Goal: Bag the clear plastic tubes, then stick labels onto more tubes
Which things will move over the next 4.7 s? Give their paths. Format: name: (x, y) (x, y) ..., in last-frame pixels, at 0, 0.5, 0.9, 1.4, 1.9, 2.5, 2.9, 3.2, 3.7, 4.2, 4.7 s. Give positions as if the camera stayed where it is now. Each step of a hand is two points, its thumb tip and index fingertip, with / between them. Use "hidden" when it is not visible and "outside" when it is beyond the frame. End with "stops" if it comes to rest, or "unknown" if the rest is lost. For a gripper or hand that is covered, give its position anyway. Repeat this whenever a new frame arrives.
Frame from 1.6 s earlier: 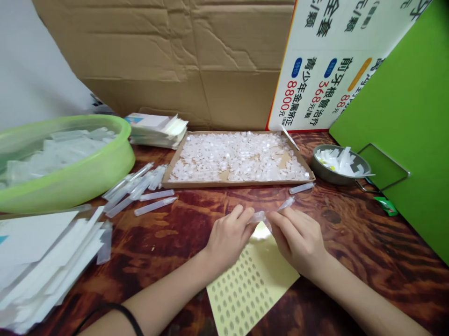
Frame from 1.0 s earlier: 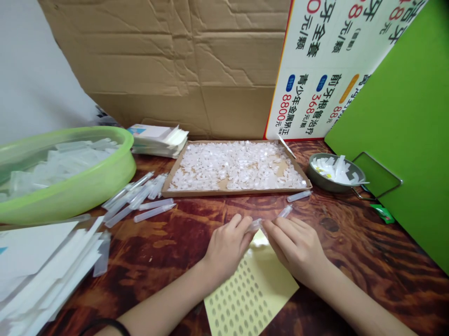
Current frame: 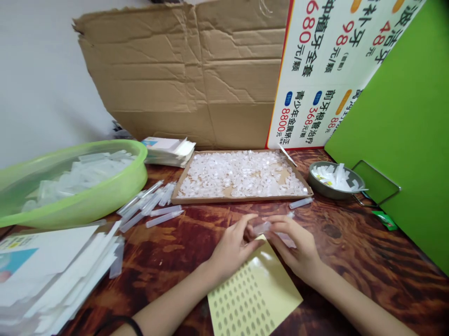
yellow label sheet: (253, 294) (236, 283) (255, 271) stops
clear plastic tube: (261, 228) (287, 215) stops
clear plastic tube: (164, 218) (164, 218) (164, 218) (164, 218) (190, 216) (220, 213) (251, 234) (252, 233) (252, 236) (255, 239) (270, 212)
clear plastic tube: (166, 210) (166, 210) (176, 209) (201, 211) (200, 204) (200, 204) (200, 204) (200, 204) (200, 204) (200, 204) (211, 212)
left hand: (263, 238)/(260, 219) (193, 188)/(197, 190) (173, 208)/(178, 208) (205, 205)/(203, 209) (205, 217)/(202, 207) (219, 224)/(222, 212) (248, 243)/(261, 233) (249, 243)/(260, 232) (251, 242)/(263, 232) (248, 230)/(250, 217) (214, 213)/(216, 211)
right hand: (273, 234)/(268, 232) (247, 294)/(237, 273) (264, 241)/(256, 242) (260, 231)/(260, 236) (261, 230)/(259, 236) (268, 217)/(266, 223) (268, 236)/(262, 236) (266, 236)/(260, 239) (264, 239)/(258, 239) (269, 232)/(268, 236) (268, 230)/(264, 231)

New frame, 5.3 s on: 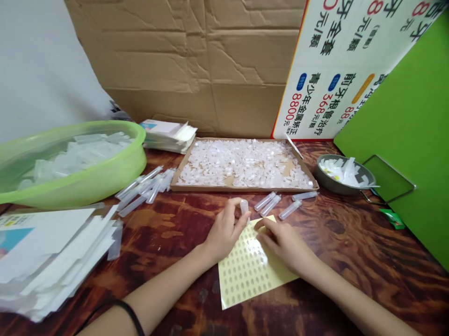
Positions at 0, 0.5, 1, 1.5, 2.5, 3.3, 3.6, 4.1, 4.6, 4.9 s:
clear plastic tube: (244, 208) (235, 204) (235, 206) (238, 203) (249, 214) (257, 212) (258, 209) (288, 208) stops
clear plastic tube: hidden hidden hidden hidden hidden hidden hidden hidden (160, 184) (192, 174)
left hand: (245, 212)/(242, 205) (239, 198)/(233, 199) (239, 198)/(234, 199) (242, 208)/(238, 201) (253, 219)/(254, 212) (255, 221)/(257, 213) (254, 223)/(253, 206) (177, 187)/(172, 182) (163, 184)/(163, 180) (198, 178)/(197, 174)
right hand: (261, 234)/(256, 232) (255, 222)/(255, 223) (251, 219)/(255, 223) (257, 218)/(256, 221) (263, 219)/(259, 215) (260, 217)/(259, 220) (270, 214)/(269, 215) (263, 223)/(262, 228) (257, 226)/(256, 230) (257, 227)/(256, 233)

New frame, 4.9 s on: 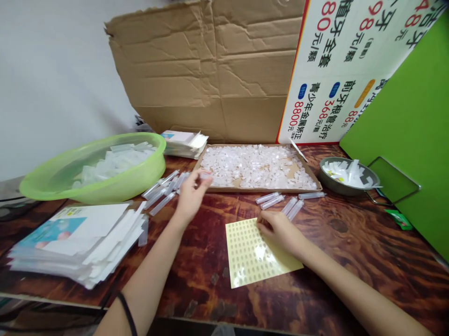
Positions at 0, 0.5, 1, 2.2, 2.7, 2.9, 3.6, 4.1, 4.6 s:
yellow label sheet: (260, 250) (260, 249) (253, 249) (264, 259) (264, 259) (264, 259) (265, 263) (265, 263) (261, 257)
clear plastic tube: (205, 175) (243, 204) (253, 214) (253, 211) (258, 212) (288, 196) (286, 200) stops
clear plastic tube: hidden (185, 196) (185, 196) (185, 196) (185, 196) (190, 197) (224, 193) (241, 202) (242, 203)
left hand: (210, 178)/(208, 175) (252, 211)/(248, 208) (258, 224)/(258, 214) (255, 215)/(259, 208) (250, 214)/(254, 199) (192, 188)/(196, 187) (226, 200)/(222, 200) (246, 208)/(239, 206) (248, 209)/(240, 207)
right hand: (261, 224)/(261, 228) (262, 219)/(262, 223) (262, 217)/(259, 220) (257, 221)/(251, 212) (270, 210)/(266, 212) (282, 201)/(278, 204) (265, 234)/(265, 238) (266, 234)/(267, 239) (263, 233)/(262, 237)

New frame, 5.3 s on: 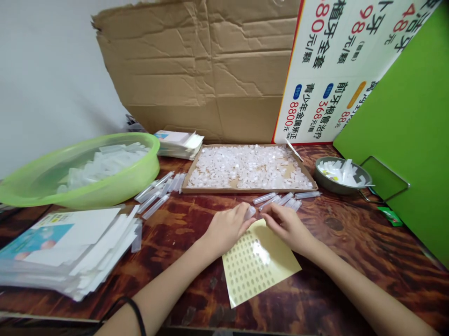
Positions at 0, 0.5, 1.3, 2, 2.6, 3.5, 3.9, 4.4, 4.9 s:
clear plastic tube: (250, 212) (254, 218) (256, 216) (254, 211) (285, 201) (296, 206) stops
clear plastic tube: hidden hidden hidden hidden (167, 190) (240, 207) (248, 211) (245, 211) (251, 216)
left hand: (254, 219)/(246, 215) (256, 223)/(253, 216) (254, 222)/(253, 219) (253, 216)/(250, 207) (177, 193)/(170, 199) (245, 214)/(237, 218) (250, 219)/(243, 222) (250, 218)/(244, 222) (252, 222)/(248, 225)
right hand: (264, 217)/(262, 222) (265, 219)/(260, 221) (261, 221)/(258, 222) (259, 220)/(252, 209) (276, 206)/(268, 203) (262, 244)/(262, 243) (258, 245)/(258, 242) (265, 239)/(264, 240) (353, 244)/(349, 247)

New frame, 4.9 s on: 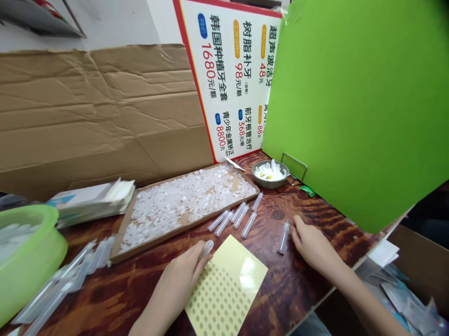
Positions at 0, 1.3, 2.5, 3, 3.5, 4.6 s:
yellow label sheet: (226, 287) (226, 287) (224, 278) (224, 292) stops
clear plastic tube: (207, 248) (222, 263) (204, 246) (211, 248) (218, 249) (219, 251)
left hand: (209, 255)/(206, 260) (226, 270)/(217, 277) (206, 251)/(207, 248) unknown
right hand: (292, 227)/(291, 231) (230, 247)/(229, 256) (225, 273)/(226, 271) unknown

